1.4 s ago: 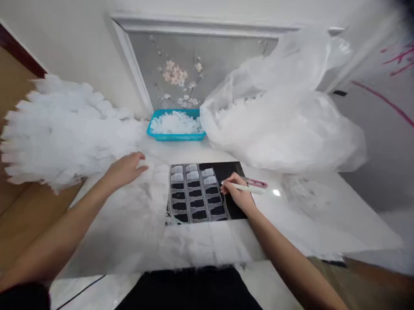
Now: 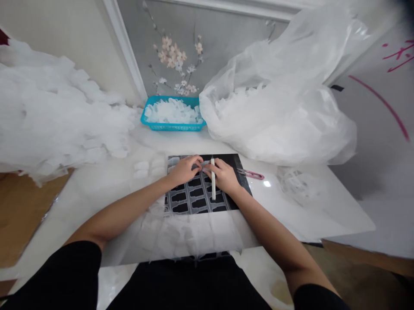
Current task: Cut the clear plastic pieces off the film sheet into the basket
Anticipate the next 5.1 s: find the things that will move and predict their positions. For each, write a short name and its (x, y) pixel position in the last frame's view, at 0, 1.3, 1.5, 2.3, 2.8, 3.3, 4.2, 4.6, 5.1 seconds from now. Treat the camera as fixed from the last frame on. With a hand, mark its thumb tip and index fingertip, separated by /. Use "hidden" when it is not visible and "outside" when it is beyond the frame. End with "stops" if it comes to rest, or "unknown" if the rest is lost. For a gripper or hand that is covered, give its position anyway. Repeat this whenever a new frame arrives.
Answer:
pale green craft knife: (213, 178) (238, 167) (236, 156) (227, 163) (223, 167) (239, 169) (223, 190) (229, 189) (267, 195)
translucent die-cut film sheet: (185, 210) (189, 204) (195, 196) (193, 200) (193, 202) (188, 206) (182, 213) (184, 212) (174, 215)
small clear plastic piece: hidden (206, 173) (207, 173) (206, 176) (203, 175) (202, 172) (205, 177) (206, 177) (244, 153)
left hand: (199, 168)/(203, 163) (207, 175)/(210, 172) (209, 182)/(208, 174) (208, 181)/(207, 179) (207, 177)/(206, 177) (207, 180)/(202, 172) (204, 174)/(205, 175) (201, 168)/(201, 171) (211, 140)/(209, 135)
right hand: (207, 170)/(204, 167) (221, 160)/(219, 156) (219, 162)/(217, 166) (212, 172)/(211, 174) (211, 174)/(209, 175) (222, 162)/(217, 162) (206, 181)/(215, 178) (210, 176)/(218, 177) (249, 163)/(263, 171)

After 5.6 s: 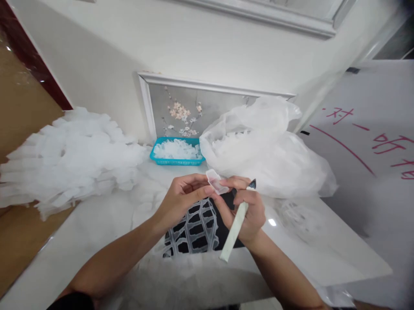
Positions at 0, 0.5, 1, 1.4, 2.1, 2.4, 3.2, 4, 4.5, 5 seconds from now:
pale green craft knife: (237, 223) (242, 214) (240, 196) (234, 197) (230, 196) (227, 195) (228, 196) (217, 197) (243, 186) (236, 190)
small clear plastic piece: (217, 182) (192, 171) hidden hidden hidden hidden hidden (179, 162) (194, 185) (185, 194)
small clear plastic piece: (209, 191) (209, 191) (209, 191) (208, 190) (205, 185) (204, 183) (200, 174) (155, 143) (145, 137) (176, 151)
left hand: (212, 187)/(216, 180) (197, 169)/(191, 172) (205, 192)/(203, 188) (207, 197)/(205, 191) (212, 196)/(211, 196) (201, 173)/(203, 175) (202, 173)/(202, 173) (173, 152)/(169, 150) (152, 161)/(162, 152) (170, 192)/(188, 169)
right hand: (215, 193)/(230, 206) (221, 190)/(225, 188) (221, 187)/(223, 190) (217, 195)/(222, 197) (216, 195)/(221, 196) (215, 195)/(219, 197) (215, 196)/(219, 197) (191, 169)/(185, 164) (193, 180)/(192, 182) (185, 190)/(197, 195)

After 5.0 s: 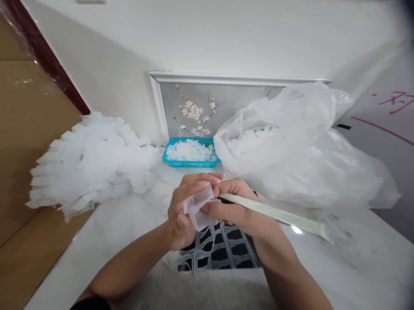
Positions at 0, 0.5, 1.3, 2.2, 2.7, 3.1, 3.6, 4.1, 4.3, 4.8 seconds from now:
pale green craft knife: (273, 213) (269, 219) (274, 205) (247, 212) (242, 207) (241, 207) (235, 206) (238, 189) (237, 192) (236, 194)
small clear plastic piece: (203, 217) (202, 216) (193, 183) hidden hidden hidden hidden hidden hidden hidden
small clear plastic piece: (197, 201) (197, 198) (190, 175) hidden hidden hidden hidden hidden hidden hidden
small clear plastic piece: hidden hidden hidden (212, 199) (204, 193) (198, 188) (190, 182) hidden hidden hidden
left hand: (183, 215)/(207, 187) (217, 253)/(199, 184) (195, 180)/(185, 161) (201, 194)/(198, 186) (214, 201)/(216, 197) (215, 203)/(220, 196) (187, 174)/(190, 177) (210, 183)/(212, 183) (211, 193)/(214, 188) (214, 195)/(217, 189)
right hand: (202, 207)/(217, 214) (204, 207)/(214, 212) (212, 193)/(208, 187) (225, 202)/(231, 204) (222, 201)/(229, 205) (222, 202)/(228, 206) (222, 204)/(228, 207) (222, 190)/(228, 192) (221, 191)/(228, 194) (220, 193)/(226, 195)

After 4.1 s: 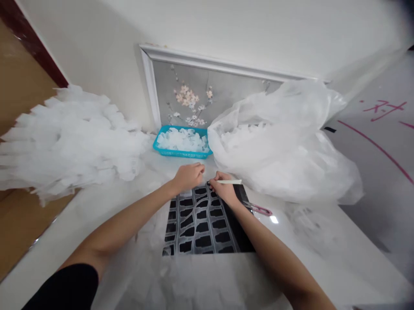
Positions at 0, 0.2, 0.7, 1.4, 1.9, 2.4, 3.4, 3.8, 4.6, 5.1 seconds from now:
pale green craft knife: (226, 182) (225, 185) (224, 186) (221, 188) (268, 166) (256, 182) (264, 186) (260, 188) (250, 189) (235, 209)
small clear plastic piece: hidden hidden hidden (151, 135) (224, 145) (214, 188) (220, 172) (219, 171) (215, 170) (217, 177)
small clear plastic piece: (200, 185) (201, 185) (203, 184) (158, 135) (191, 151) (196, 192) (205, 169) (203, 168) (201, 169) (199, 172)
left hand: (200, 174)/(202, 174) (200, 184)/(204, 179) (203, 186)/(206, 181) (147, 134)/(148, 129) (191, 152)/(202, 139) (196, 200)/(198, 205) (205, 185)/(213, 150) (208, 185)/(213, 147) (210, 182)/(217, 144) (208, 178)/(209, 153)
right hand: (211, 182)/(217, 184) (210, 183)/(216, 186) (209, 184)/(215, 187) (203, 176)/(204, 182) (223, 135)/(215, 147) (203, 177)/(215, 174) (213, 172)/(217, 160) (208, 174)/(214, 170) (201, 171)/(201, 162) (208, 176)/(202, 165)

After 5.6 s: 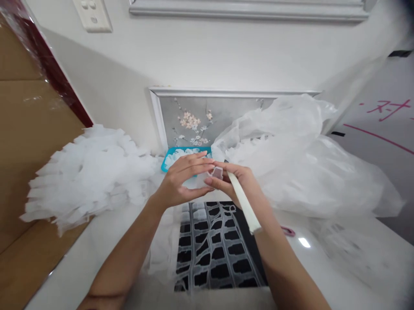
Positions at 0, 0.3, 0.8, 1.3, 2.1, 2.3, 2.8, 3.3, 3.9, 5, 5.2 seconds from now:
pale green craft knife: (242, 198) (237, 191) (262, 181) (229, 211) (232, 219) (229, 220) (228, 221) (228, 207) (224, 207) (240, 181) (240, 181)
small clear plastic piece: (216, 176) (207, 182) hidden hidden hidden hidden hidden hidden hidden hidden hidden
small clear plastic piece: hidden (198, 214) (198, 214) (198, 214) (182, 195) (179, 191) (170, 180) (170, 176) (169, 170) (213, 159) (215, 159)
small clear plastic piece: hidden (198, 205) (198, 205) (198, 205) (198, 205) (198, 205) (198, 205) (202, 205) (169, 179) (194, 185) (201, 186)
left hand: (212, 189)/(215, 168) (214, 191)/(219, 171) (183, 165)/(175, 157) (192, 193)/(195, 189) (203, 218)/(209, 211) (203, 216)/(209, 213) (168, 182)/(167, 186) (198, 207)/(205, 200) (167, 177)/(167, 176) unknown
right hand: (205, 179)/(204, 169) (203, 181)/(202, 175) (235, 151)/(219, 152) (208, 201)/(215, 208) (211, 213)/(218, 220) (210, 214)/(218, 221) (210, 214)/(219, 221) (208, 201)/(214, 208) (207, 203)/(212, 209) (203, 183)/(206, 185) (205, 182)/(205, 183)

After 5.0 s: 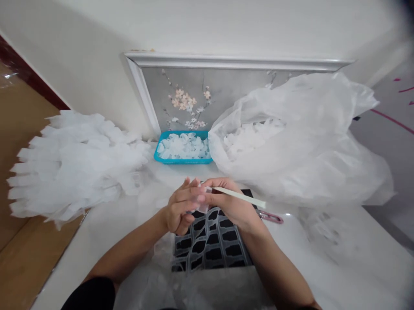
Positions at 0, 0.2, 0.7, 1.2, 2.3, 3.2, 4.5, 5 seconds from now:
pale green craft knife: (237, 195) (238, 193) (240, 207) (241, 213) (255, 209) (208, 212) (209, 206) (203, 199)
translucent die-cut film sheet: (188, 262) (188, 262) (188, 262) (188, 262) (188, 262) (178, 266) stops
small clear plastic piece: (203, 206) (207, 196) (212, 198) (212, 204) (185, 163) hidden hidden hidden
small clear plastic piece: (186, 191) (194, 196) (200, 200) (200, 206) (177, 165) hidden hidden hidden
small clear plastic piece: hidden hidden hidden hidden hidden hidden (148, 194) (139, 184)
right hand: (195, 197)/(199, 195) (198, 194)/(199, 192) (198, 202)/(203, 201) (198, 204)/(201, 206) (218, 194)/(216, 171) (191, 213)/(196, 215) (189, 206)/(193, 208) (187, 202)/(190, 203)

